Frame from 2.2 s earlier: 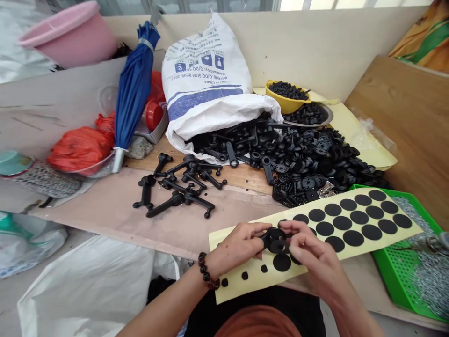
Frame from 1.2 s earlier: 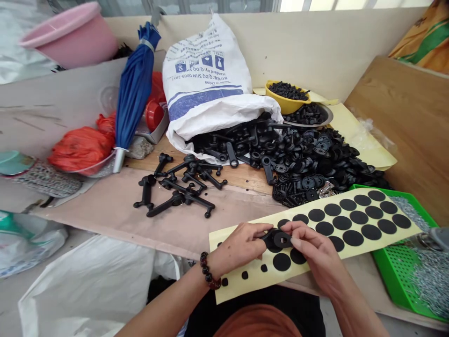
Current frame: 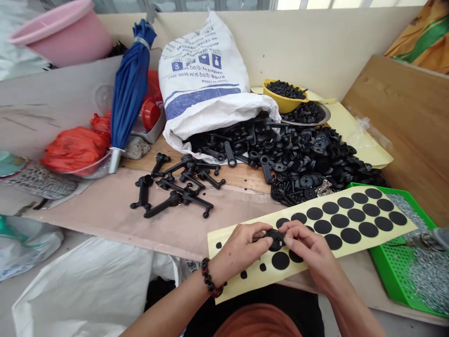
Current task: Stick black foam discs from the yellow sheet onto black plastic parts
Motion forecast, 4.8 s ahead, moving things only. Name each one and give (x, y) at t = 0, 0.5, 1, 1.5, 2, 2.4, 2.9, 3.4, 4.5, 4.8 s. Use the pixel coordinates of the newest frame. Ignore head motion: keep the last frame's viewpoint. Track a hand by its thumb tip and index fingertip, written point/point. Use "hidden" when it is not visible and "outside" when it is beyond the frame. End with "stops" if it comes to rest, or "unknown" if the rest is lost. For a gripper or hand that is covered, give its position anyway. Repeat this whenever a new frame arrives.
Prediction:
black plastic crank part: (267, 239) (267, 238) (257, 244) (159, 278) hidden hidden hidden hidden hidden hidden
black foam disc: (276, 241) (276, 237) (263, 241) (167, 273) hidden hidden hidden hidden hidden hidden
black plastic crank part: (196, 200) (196, 200) (196, 200) (196, 200) (196, 200) (196, 200) (196, 200) (200, 198) (267, 238) (266, 238)
black foam disc: hidden hidden hidden (274, 246) (274, 246) (274, 246) (272, 249) (273, 256) (276, 239) (275, 240)
left hand: (271, 241)/(276, 234) (272, 239)/(273, 237) (263, 245)/(265, 240) (168, 273)/(177, 262) (274, 272)/(268, 261) (275, 264)/(274, 249) (257, 257)/(260, 251) (202, 207)/(205, 205) (264, 247)/(276, 228) (263, 246)/(275, 228)
right hand: (285, 238)/(289, 247) (293, 236)/(284, 243) (269, 240)/(258, 232) (276, 257)/(271, 248) unknown

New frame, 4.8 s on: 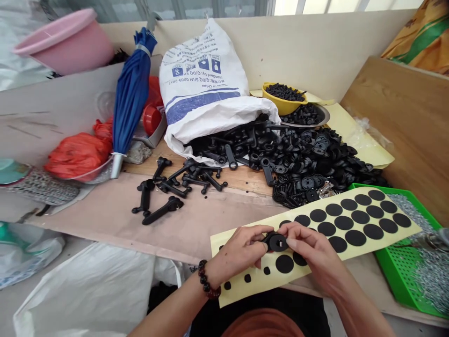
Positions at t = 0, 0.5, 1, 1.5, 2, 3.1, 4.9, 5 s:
white woven collection sack: (95, 295) (95, 295) (95, 295) (95, 295) (95, 295) outside outside outside
left hand: (266, 249)/(278, 231) (271, 247)/(278, 234) (274, 244)/(277, 236) (271, 246)/(275, 234) (269, 248)/(272, 236) (97, 276)/(101, 262) outside outside
right hand: (288, 239)/(292, 247) (287, 239)/(292, 248) (286, 241)/(291, 250) (285, 240)/(290, 249) (279, 240)/(282, 241) (181, 328)/(157, 323) (165, 334)/(193, 332) outside

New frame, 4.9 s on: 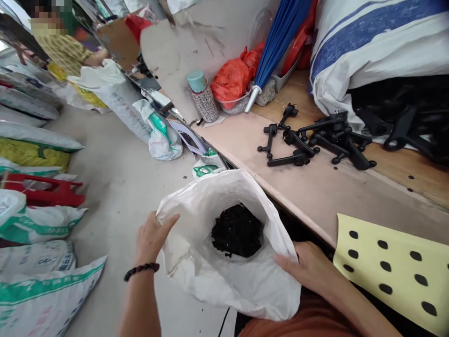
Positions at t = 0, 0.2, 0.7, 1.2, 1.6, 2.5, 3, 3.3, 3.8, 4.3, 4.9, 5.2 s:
white woven collection sack: (230, 243) (232, 238) (224, 241) (219, 234) (223, 232) (235, 216) (234, 215) (231, 228) (230, 226) (232, 223) (222, 225) (226, 224)
left hand: (180, 211)/(168, 212) (176, 205)/(173, 217) (166, 203)/(170, 215) (208, 271)/(201, 304) (197, 261)/(201, 291) (215, 158)/(211, 154) (205, 157)/(201, 154) (238, 173)/(238, 160) (241, 178)/(240, 174) (240, 182)/(238, 174) (233, 195)/(243, 186) (233, 195)/(240, 180)
right hand: (274, 255)/(290, 271) (272, 256)/(282, 275) (265, 235)/(267, 249) (270, 231)/(269, 239) (252, 298)/(251, 287) unknown

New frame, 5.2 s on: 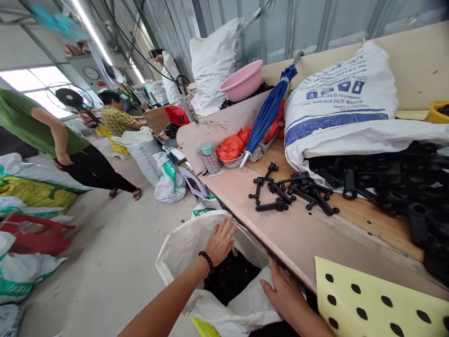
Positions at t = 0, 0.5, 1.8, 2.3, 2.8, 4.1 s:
yellow sheet of foam discs: (379, 304) (379, 304) (379, 304) (379, 304) (379, 304) outside
white woven collection sack: (221, 271) (227, 271) (227, 276) (224, 277) (221, 272) (228, 220)
left hand: (230, 240)/(237, 224) (242, 232)/(239, 218) (228, 228)/(234, 213) (238, 227)/(235, 215) (253, 244)/(245, 227) outside
right hand: (267, 281)/(268, 253) (272, 286)/(266, 257) (276, 290)/(270, 258) (280, 308)/(271, 274) outside outside/(422, 334)

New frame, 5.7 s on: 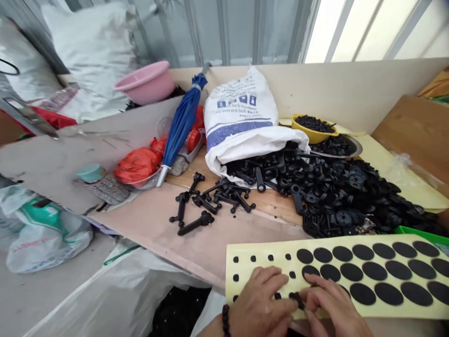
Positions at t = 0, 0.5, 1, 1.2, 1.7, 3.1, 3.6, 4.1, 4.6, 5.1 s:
black plastic crank part: (237, 190) (249, 197) (262, 205) (266, 203) (310, 249) (299, 285) (299, 285) (300, 284) (300, 284) (302, 280)
black foam disc: (297, 301) (307, 298) (319, 295) (328, 292) (368, 282) (327, 288) stops
black plastic crank part: (242, 202) (248, 219) (256, 241) (256, 233) (251, 224) stops
left hand: (289, 317)/(292, 312) (251, 198)/(249, 191) (268, 213)/(263, 203) (266, 210)/(268, 199) (314, 259)/(314, 242) (304, 275)/(319, 282) (307, 277)/(318, 285) (308, 284)/(318, 277) (308, 286)/(315, 276) (315, 285)/(313, 276)

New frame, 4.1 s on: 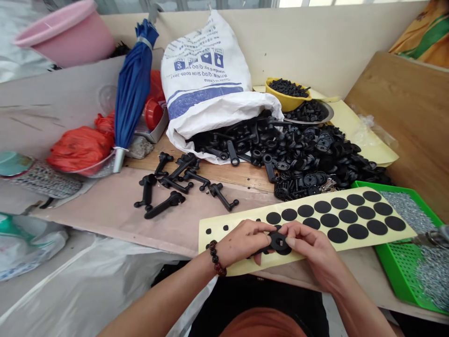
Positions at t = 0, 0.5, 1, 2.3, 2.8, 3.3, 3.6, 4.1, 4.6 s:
black foam disc: (287, 246) (287, 246) (287, 246) (287, 246) (287, 246) (287, 246) (287, 246) (281, 248) (281, 255)
left hand: (271, 242)/(282, 235) (272, 243)/(280, 234) (277, 242)/(277, 234) (175, 283)/(180, 272) (284, 268)/(279, 256) (283, 267)/(279, 254) (281, 264)/(283, 251) (273, 267)/(277, 261) (225, 195)/(220, 184)
right hand: (288, 237)/(294, 247) (287, 237)/(294, 247) (284, 242)/(291, 250) (289, 248)/(283, 254) unknown

